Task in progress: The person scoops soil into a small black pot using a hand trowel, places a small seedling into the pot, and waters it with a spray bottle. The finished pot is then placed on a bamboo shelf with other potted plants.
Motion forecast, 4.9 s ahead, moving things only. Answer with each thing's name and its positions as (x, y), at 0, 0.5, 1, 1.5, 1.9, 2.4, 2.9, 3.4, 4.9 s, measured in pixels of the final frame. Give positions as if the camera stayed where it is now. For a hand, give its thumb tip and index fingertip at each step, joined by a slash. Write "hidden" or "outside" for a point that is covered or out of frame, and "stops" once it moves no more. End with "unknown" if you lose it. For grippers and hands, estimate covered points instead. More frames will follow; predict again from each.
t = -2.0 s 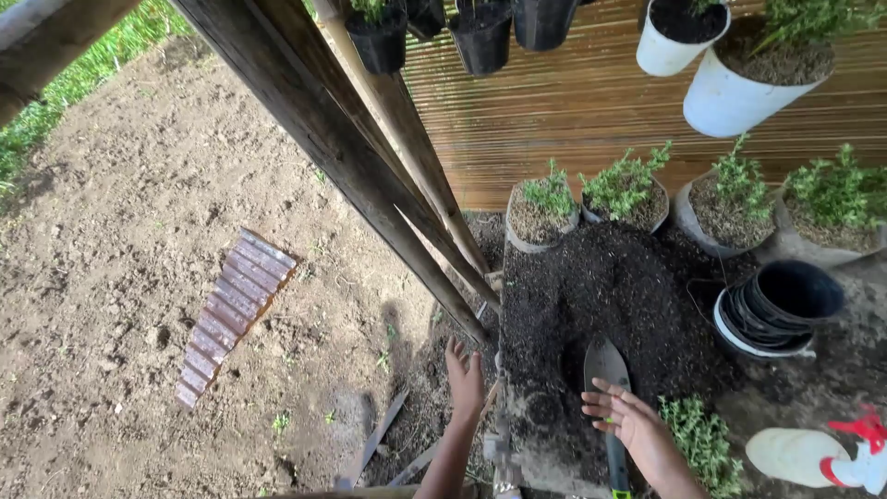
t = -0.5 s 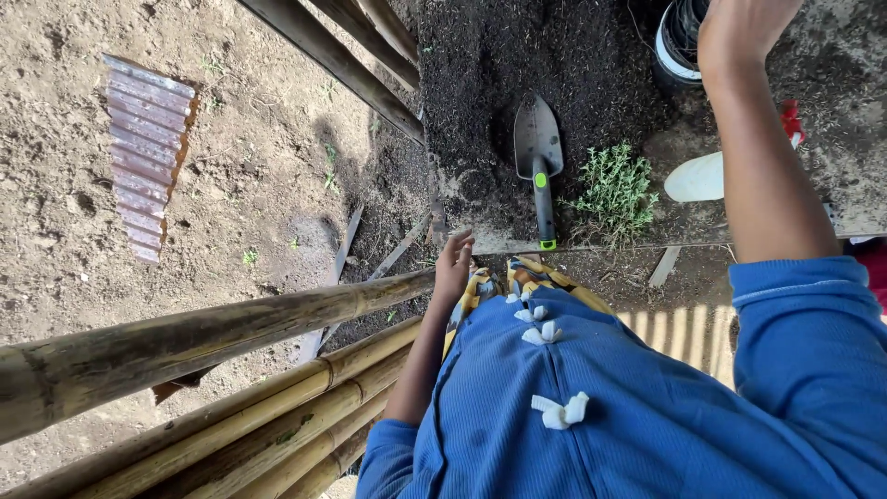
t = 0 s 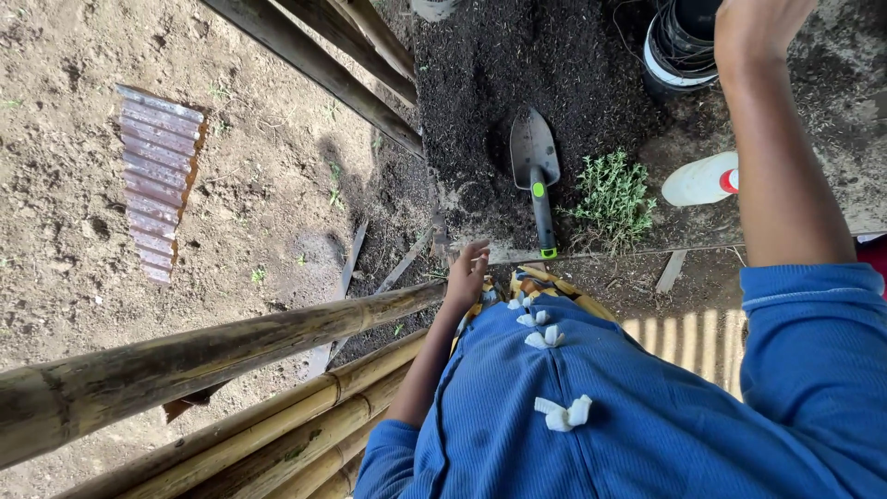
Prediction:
small black plastic pot: hidden (608, 20) (474, 216) (476, 223) (474, 221) (475, 219) (442, 233) (436, 231) (432, 225)
hand trowel with gray and green handle: (536, 173) (536, 173) (536, 173) (545, 172) (549, 179) (527, 195) (511, 179) (481, 202) (532, 215)
left hand: (484, 256)/(488, 242) (481, 234)/(480, 217) (457, 237)/(451, 222) (465, 246)/(449, 223) (455, 233)/(444, 217) (450, 226)/(444, 210) (429, 250)/(421, 238) (424, 250)/(416, 237) (421, 246)/(409, 232)

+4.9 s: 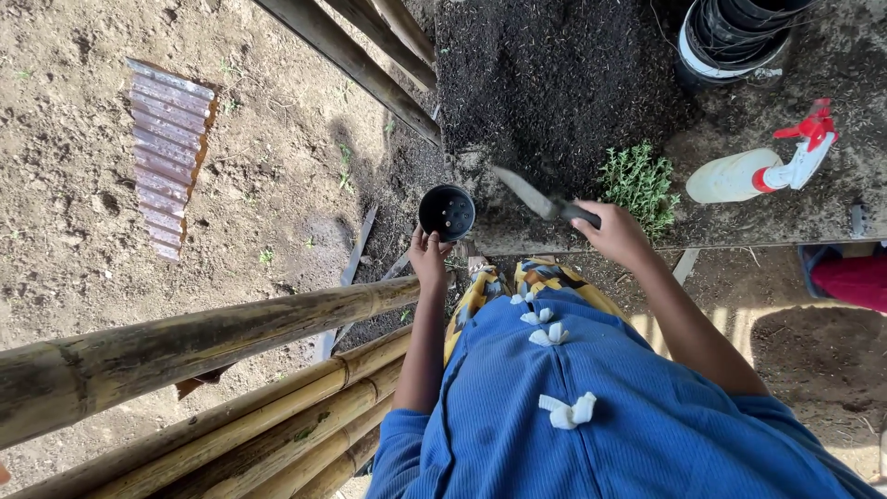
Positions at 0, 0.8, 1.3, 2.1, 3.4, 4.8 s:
small black plastic pot: (446, 212) (477, 183) (490, 164) (489, 158) stops
hand trowel with gray and green handle: (550, 207) (589, 152) (572, 197) (574, 181) (590, 183) (586, 162)
left hand: (434, 233)/(422, 219) (461, 200)/(452, 185) (473, 184)/(459, 169) (467, 175)/(459, 162) (466, 172)/(461, 166) (467, 170)/(463, 168)
right hand: (577, 226)/(575, 211) (608, 182)/(610, 161) (583, 241)/(590, 209) (592, 230)/(594, 195) (608, 234)/(609, 200) (609, 212)/(603, 183)

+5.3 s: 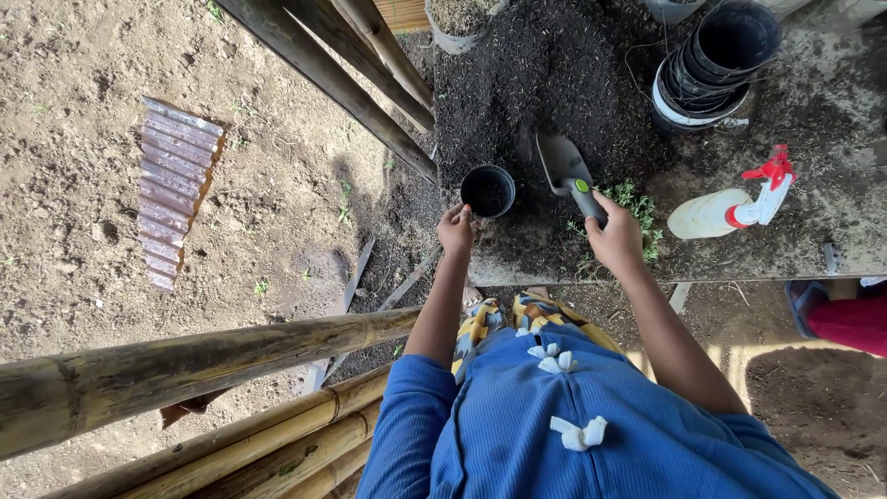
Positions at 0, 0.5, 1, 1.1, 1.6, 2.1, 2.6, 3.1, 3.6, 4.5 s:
hand trowel with gray and green handle: (577, 179) (555, 228) (561, 215) (566, 217) (550, 205) (571, 233) (562, 207) (539, 211) (574, 225) (566, 205)
right hand: (587, 221)/(591, 196) (569, 266)/(569, 242) (579, 259)/(579, 231) (584, 261)/(582, 233) (590, 249)/(570, 227) (585, 276)/(587, 252) (577, 253)/(579, 224) (576, 250)/(559, 230) (594, 263)/(587, 238) (587, 252)/(585, 223)

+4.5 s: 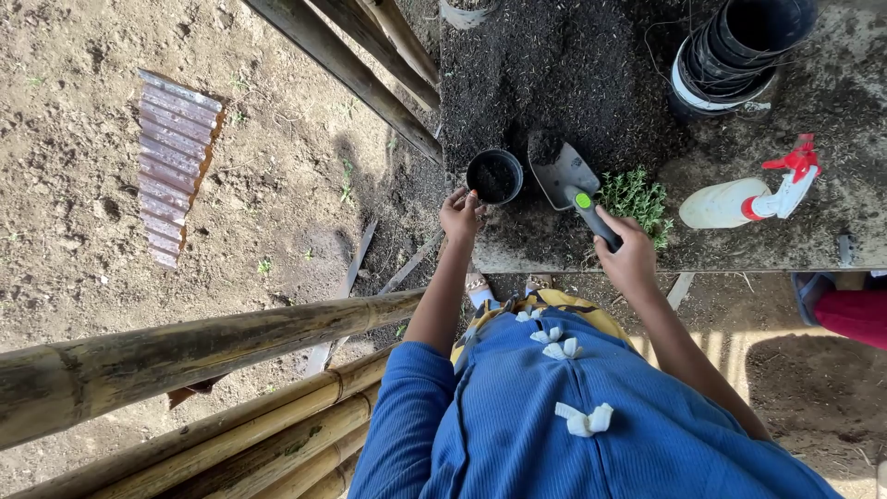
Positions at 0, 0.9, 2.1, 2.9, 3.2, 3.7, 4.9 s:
hand trowel with gray and green handle: (577, 191) (584, 174) (564, 198) (566, 139) (578, 157) (574, 213) (558, 158)
right hand: (597, 241)/(596, 210) (598, 220)/(598, 193) (593, 245)/(583, 218) (580, 189)/(580, 161) (594, 200)/(591, 174) (596, 243)/(593, 225) (571, 186)/(571, 169)

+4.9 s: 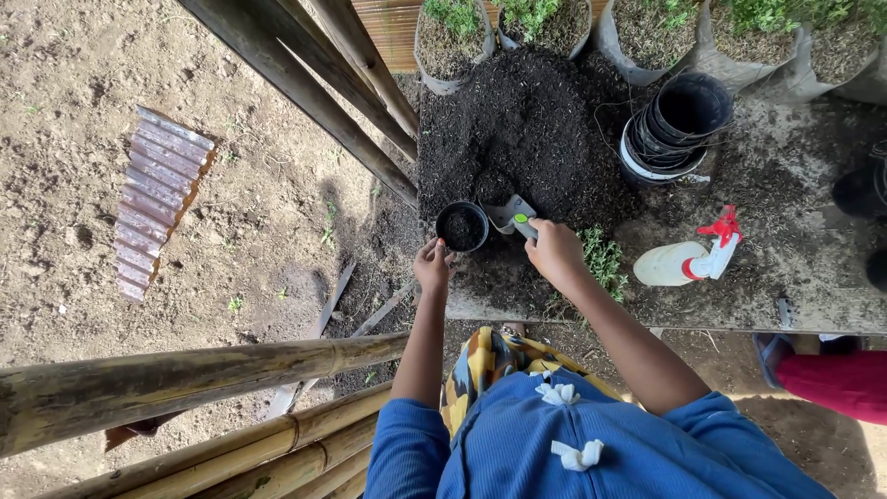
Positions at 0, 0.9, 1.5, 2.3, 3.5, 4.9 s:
hand trowel with gray and green handle: (516, 216) (516, 215) (512, 216) (523, 245) (542, 232) (530, 256)
right hand: (527, 242)/(528, 226) (526, 240)/(528, 226) (522, 241)/(524, 227) (540, 281)/(539, 259) (558, 278)/(562, 255) (555, 304)/(552, 280)

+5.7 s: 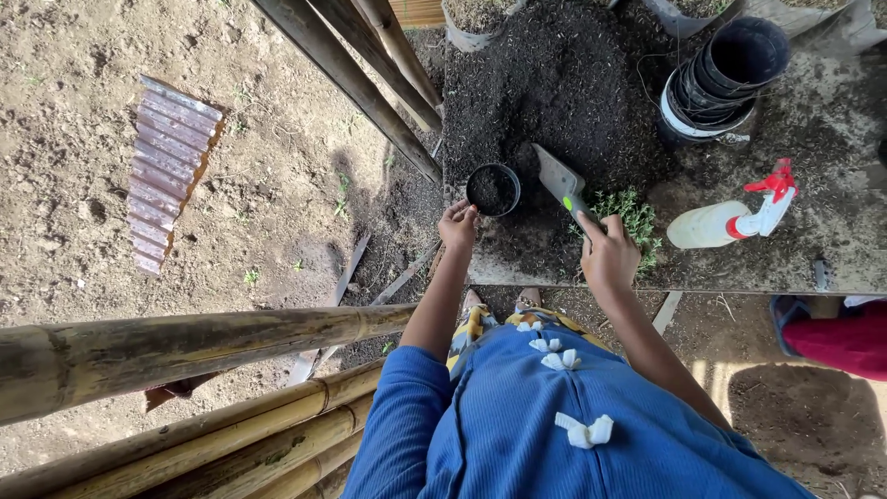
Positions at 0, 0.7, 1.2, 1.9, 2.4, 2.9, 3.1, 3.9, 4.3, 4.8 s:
hand trowel with gray and green handle: (567, 193) (548, 198) (565, 205) (537, 215) (563, 202) (560, 207) (556, 192) (560, 207) (533, 213) (552, 212)
left hand: (475, 206)/(467, 202) (473, 206)/(466, 203) (472, 206)/(465, 204) (472, 206)/(465, 203) (473, 206)/(466, 204) (474, 205)/(466, 205) (473, 205)/(464, 204) (460, 218)/(457, 213) (470, 239)/(467, 225) (468, 258)/(465, 243)
right hand: (589, 239)/(582, 220) (561, 238)/(566, 217) (581, 251)/(588, 226) (566, 259)/(557, 232) (591, 251)/(584, 226) (571, 248)/(575, 227) (567, 233)/(572, 211) (586, 256)/(576, 235) (559, 263)/(560, 236) (576, 268)/(579, 239)

